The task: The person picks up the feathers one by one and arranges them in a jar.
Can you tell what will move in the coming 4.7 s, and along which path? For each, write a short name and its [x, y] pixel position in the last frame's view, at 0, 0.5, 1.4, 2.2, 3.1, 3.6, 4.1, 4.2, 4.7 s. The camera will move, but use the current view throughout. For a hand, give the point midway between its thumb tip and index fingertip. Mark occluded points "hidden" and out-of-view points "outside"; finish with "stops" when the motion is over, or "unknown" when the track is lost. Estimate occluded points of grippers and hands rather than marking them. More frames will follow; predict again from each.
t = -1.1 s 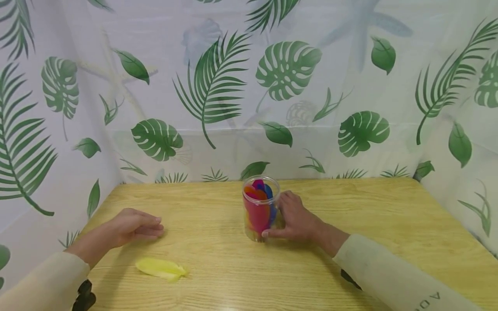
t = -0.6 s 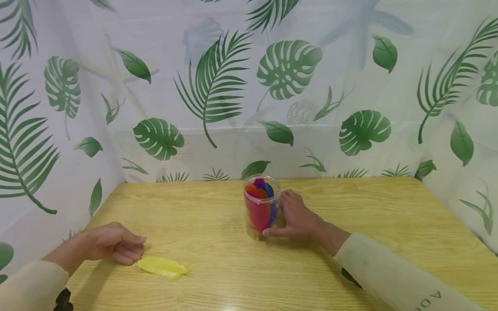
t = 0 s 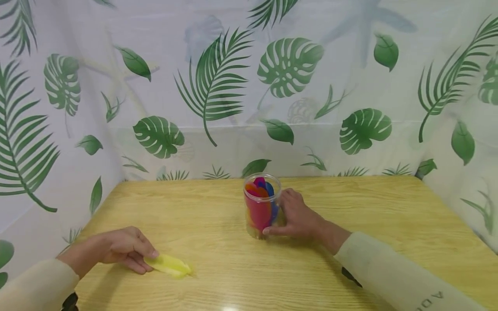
yellow feather: [168, 265] [172, 267] [180, 256] [194, 254] [205, 223] [217, 204] [234, 186] [238, 179] [253, 158]
left hand: [172, 247] [172, 250] [189, 228] [209, 220] [217, 191] [228, 174] [242, 156] [245, 150] [256, 131]

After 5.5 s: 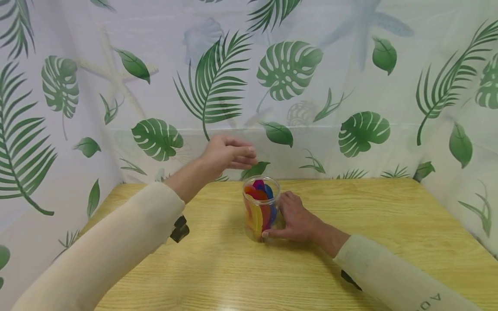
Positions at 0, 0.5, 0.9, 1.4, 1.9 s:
left hand: [261, 150] [245, 161] [240, 182] [240, 192] [249, 208]

